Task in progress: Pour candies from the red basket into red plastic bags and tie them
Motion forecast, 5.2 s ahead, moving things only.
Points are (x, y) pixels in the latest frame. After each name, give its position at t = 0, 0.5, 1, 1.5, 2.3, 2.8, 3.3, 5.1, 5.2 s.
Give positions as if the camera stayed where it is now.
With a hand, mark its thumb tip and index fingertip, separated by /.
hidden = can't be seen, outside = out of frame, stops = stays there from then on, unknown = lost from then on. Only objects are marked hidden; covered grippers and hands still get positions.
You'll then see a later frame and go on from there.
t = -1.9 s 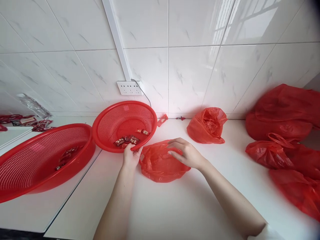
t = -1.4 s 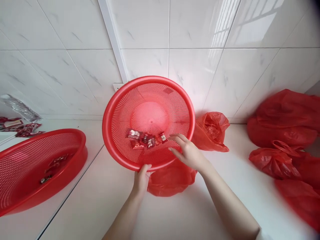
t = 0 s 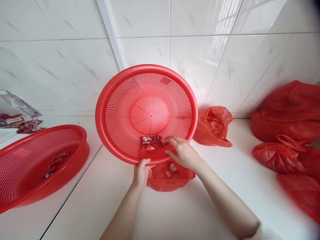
red perforated plastic basket: (147, 115) (151, 117) (147, 114) (165, 120) (138, 116) (162, 116) (140, 111) (154, 97) (157, 93)
bunch of wrapped candies: (153, 142) (152, 142) (150, 142) (163, 145) (152, 141) (160, 150) (171, 150) (166, 168) (166, 168)
left hand: (151, 158)/(150, 150) (152, 157)/(152, 150) (153, 157)/(152, 148) (159, 160)/(157, 152) (147, 154)/(147, 148) (159, 161)/(158, 149) (149, 154)/(147, 147) (94, 156)/(72, 158) (84, 162)/(50, 170)

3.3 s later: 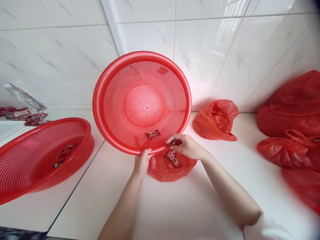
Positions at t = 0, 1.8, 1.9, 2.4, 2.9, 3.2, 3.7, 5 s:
red perforated plastic basket: (142, 103) (158, 87) (161, 82) (21, 161) outside (29, 166) (27, 164) (27, 164)
red perforated plastic basket: (44, 157) (44, 157) (44, 157) (106, 135) (133, 125) (133, 124) (136, 120) (136, 120)
red plastic bag: (171, 165) (171, 165) (171, 165) (171, 165) (171, 165) (171, 165) (171, 165) (194, 175)
bunch of wrapped candies: (174, 143) (169, 160) (169, 160) (169, 160) (169, 160) (169, 160) (169, 160) hidden
bunch of wrapped candies: (65, 155) (65, 155) (65, 155) (103, 143) (139, 132) (138, 132) (146, 129) (146, 129)
left hand: (152, 147)/(150, 140) (98, 148)/(77, 149) (89, 154)/(57, 161) unknown
right hand: (171, 147)/(167, 144) (186, 129)/(191, 123) (188, 128)/(194, 121) (154, 157)/(154, 143) (67, 193)/(75, 170) (62, 176)/(76, 154) (127, 193)/(115, 180) (195, 143)/(185, 138)

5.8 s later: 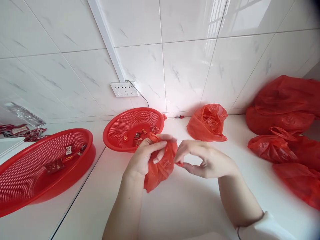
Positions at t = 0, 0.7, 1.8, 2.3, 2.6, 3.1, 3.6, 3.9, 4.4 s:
red plastic bag: (160, 165) (171, 167) (183, 162) (205, 160) (256, 157) outside outside outside hidden
red plastic bag: hidden hidden hidden hidden hidden hidden hidden (228, 97) (168, 142)
red bag holding spare bags: (208, 123) (208, 123) (208, 123) (208, 123) (208, 123) (208, 123) (212, 125) (215, 127) (215, 127)
left hand: (163, 137)/(170, 138) (163, 141)/(166, 140) (152, 143)/(148, 139) (148, 142)/(146, 140) (148, 142)/(146, 141) (152, 144)/(151, 143) (150, 143)/(150, 143) (158, 139)/(156, 136) (172, 139)/(167, 132)
right hand: (186, 160)/(180, 158) (178, 131)/(168, 134) (187, 136)/(184, 129) (205, 148)/(202, 153) unknown

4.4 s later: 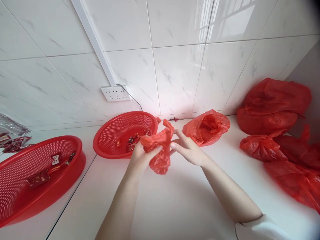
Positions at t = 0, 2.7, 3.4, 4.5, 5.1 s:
red perforated plastic basket: (124, 135) (124, 135) (123, 127) (143, 113) (142, 111)
red plastic bag: (160, 148) (153, 177) (158, 178) (152, 177) (152, 177)
bunch of wrapped candies: (133, 141) (133, 141) (130, 147) (145, 143) (138, 141)
left hand: (164, 145)/(160, 137) (108, 156)/(107, 162) (117, 156)/(118, 153) (126, 141)/(126, 140) (124, 141)/(124, 140)
right hand: (169, 148)/(165, 144) (168, 173)/(161, 167) (170, 167)/(164, 161) (161, 149)/(158, 150) (156, 161)/(154, 160)

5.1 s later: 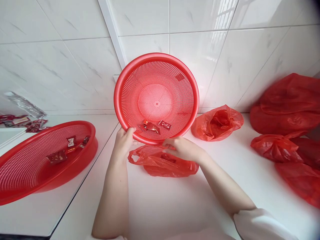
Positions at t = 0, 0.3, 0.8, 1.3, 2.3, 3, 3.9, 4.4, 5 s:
red perforated plastic basket: (47, 159) (47, 159) (47, 159) (47, 159) (47, 159) (47, 159) (39, 162) (92, 133) (133, 123)
red perforated plastic basket: (157, 99) (175, 102) (161, 100) (155, 101) (157, 101) (146, 98) (158, 91) (147, 90) (13, 170)
bunch of wrapped candies: (156, 127) (162, 130) (170, 131) (162, 128) (170, 140) (164, 147) (167, 158) stops
left hand: (136, 128)/(136, 127) (146, 130)/(146, 130) (138, 128)/(138, 127) (135, 129)/(136, 128) (136, 129)/(137, 127) (128, 129)/(127, 127) (97, 142)/(83, 139) (115, 144)/(115, 142) (148, 139)/(145, 141)
right hand: (166, 150)/(164, 149) (165, 139)/(163, 126) (172, 132)/(168, 124) (164, 143)/(163, 144) (167, 146)/(166, 142) (162, 153)/(158, 150) (183, 124)/(192, 117) (179, 128)/(188, 119) (82, 169)/(92, 151)

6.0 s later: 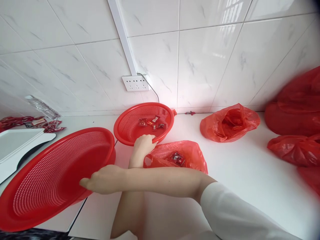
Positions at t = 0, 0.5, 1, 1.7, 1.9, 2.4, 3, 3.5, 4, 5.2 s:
red perforated plastic basket: (58, 176) (64, 168) stops
red plastic bag: (179, 157) (179, 157) (176, 164) (187, 157) (196, 163) (195, 176) (186, 167) (193, 162) (197, 150) (194, 154)
left hand: (157, 141)/(155, 144) (154, 142)/(157, 134) (150, 151)/(140, 162) (135, 128)/(137, 111) (189, 149)/(185, 117) (193, 136)/(199, 150) (170, 123)/(186, 125) (190, 141)/(201, 137) (179, 130)/(187, 141) (165, 133)/(161, 146)
right hand: (94, 185)/(90, 188) (108, 207)/(102, 196) (193, 172)/(192, 169) (241, 109)/(246, 111) (216, 119)/(220, 121) (201, 138)/(191, 132) (214, 153)/(215, 155) (196, 126)/(183, 124) (193, 136)/(190, 124) (233, 119)/(229, 126)

